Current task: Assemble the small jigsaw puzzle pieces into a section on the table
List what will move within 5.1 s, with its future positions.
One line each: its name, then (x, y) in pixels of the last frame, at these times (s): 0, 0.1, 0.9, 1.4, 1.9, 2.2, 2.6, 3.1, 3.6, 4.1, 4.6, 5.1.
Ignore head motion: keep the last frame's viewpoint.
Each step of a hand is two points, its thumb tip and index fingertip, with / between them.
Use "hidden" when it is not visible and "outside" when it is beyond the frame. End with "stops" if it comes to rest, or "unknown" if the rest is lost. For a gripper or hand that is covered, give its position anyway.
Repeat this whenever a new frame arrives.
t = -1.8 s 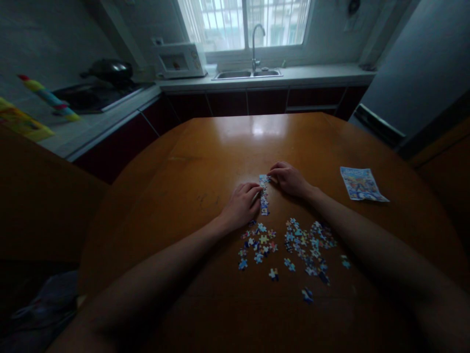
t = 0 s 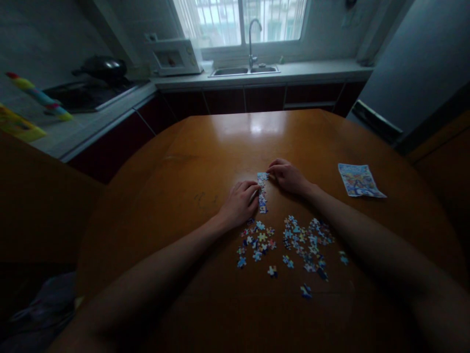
light blue puzzle piece: (288, 262) (288, 262) (288, 262) (288, 262) (288, 262) (288, 262) (288, 262) (288, 266) (285, 268) (284, 266) (265, 216) (250, 180)
left hand: (259, 197)/(263, 189) (259, 197)/(264, 189) (259, 197)/(263, 189) (267, 206)/(273, 199) (269, 212)/(274, 208) (273, 220)/(276, 217) (285, 263)/(293, 257) (285, 264)/(291, 263) (284, 267)/(295, 270) (282, 261)/(292, 264) (272, 211)/(275, 210) (252, 182)/(247, 178)

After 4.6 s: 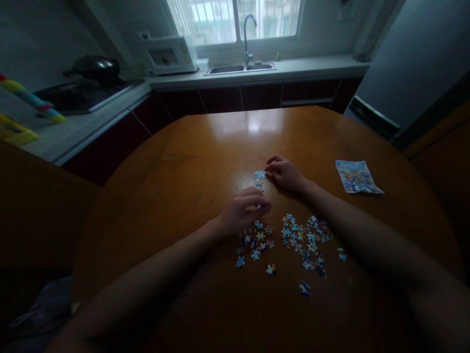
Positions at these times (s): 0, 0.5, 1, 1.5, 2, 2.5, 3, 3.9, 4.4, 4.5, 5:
light blue puzzle piece: (262, 215) (247, 179) (251, 182) (252, 183) (265, 174) (263, 180) stops
left hand: (269, 210)/(273, 209) (249, 180)/(245, 177) (253, 186)/(249, 181) (253, 186)/(250, 181) (253, 190)/(259, 187) (257, 194)/(263, 187) stops
right hand: (268, 173)/(265, 174) (264, 175)/(260, 172) (257, 188)/(253, 187) (257, 188)/(254, 189) (269, 173)/(267, 175) (265, 179)/(264, 182) (265, 179)/(264, 183) (268, 176)/(264, 179) (265, 179)/(258, 168) (265, 180)/(259, 168) (267, 174)/(260, 168)

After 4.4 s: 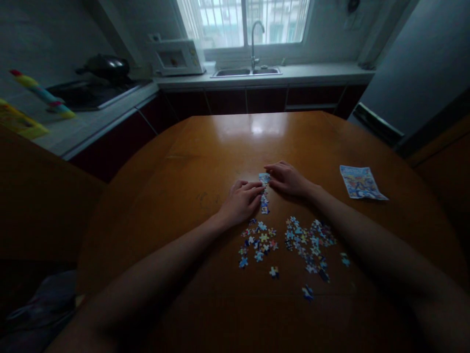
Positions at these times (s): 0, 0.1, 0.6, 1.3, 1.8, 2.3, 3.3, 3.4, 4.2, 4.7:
left hand: (261, 196)/(267, 189) (261, 196)/(267, 189) (261, 197)/(267, 189) (261, 194)/(264, 182) (261, 194)/(263, 181) (256, 191)/(260, 181) (259, 192)/(262, 187) (259, 192)/(262, 188) stops
right hand: (270, 181)/(263, 170) (270, 182)/(263, 170) (271, 177)/(265, 170) (273, 176)/(267, 179) stops

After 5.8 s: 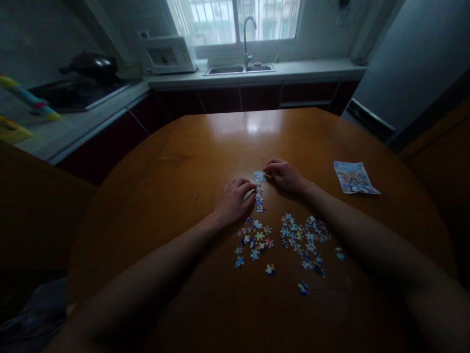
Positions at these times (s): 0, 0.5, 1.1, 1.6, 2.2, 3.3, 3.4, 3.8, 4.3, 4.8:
yellow-green puzzle piece: (259, 235) (259, 235) (259, 235) hidden hidden (253, 189) (253, 189) (256, 180) (253, 185) (252, 186)
left hand: (256, 194)/(258, 190) (256, 195)/(257, 190) (258, 215)/(258, 215) (260, 238)/(255, 236) (261, 238)/(257, 238) (249, 187)/(250, 179) (250, 188)/(251, 178) (252, 189)/(247, 185) stops
right hand: (269, 172)/(263, 175) (269, 171)/(263, 174) (270, 170)/(263, 168) (270, 170)/(263, 169) (270, 170)/(263, 170) (256, 189)/(257, 192) (256, 190)/(257, 193) (259, 179)/(259, 183) (257, 188)/(258, 190) (274, 165)/(272, 165)

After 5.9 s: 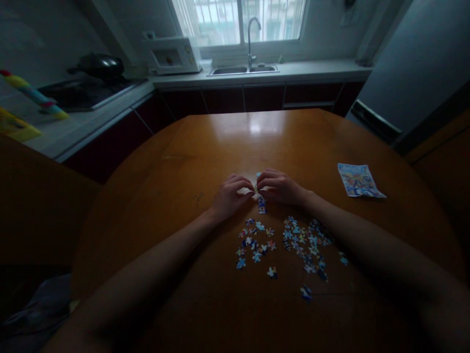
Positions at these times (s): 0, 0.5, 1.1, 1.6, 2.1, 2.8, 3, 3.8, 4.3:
left hand: (255, 192)/(254, 192) (257, 194)/(262, 193) (258, 197)/(265, 194) (258, 197)/(265, 195) (258, 197)/(265, 195) (258, 197)/(266, 195) (257, 197)/(265, 195) (255, 191)/(259, 189) (253, 191)/(257, 191)
right hand: (260, 192)/(259, 195) (270, 182)/(270, 185) (269, 185)/(268, 189) (270, 186)/(267, 190) (270, 183)/(266, 185) (272, 181)/(267, 186) (272, 181)/(265, 187) (271, 179)/(265, 185) (271, 178)/(268, 184)

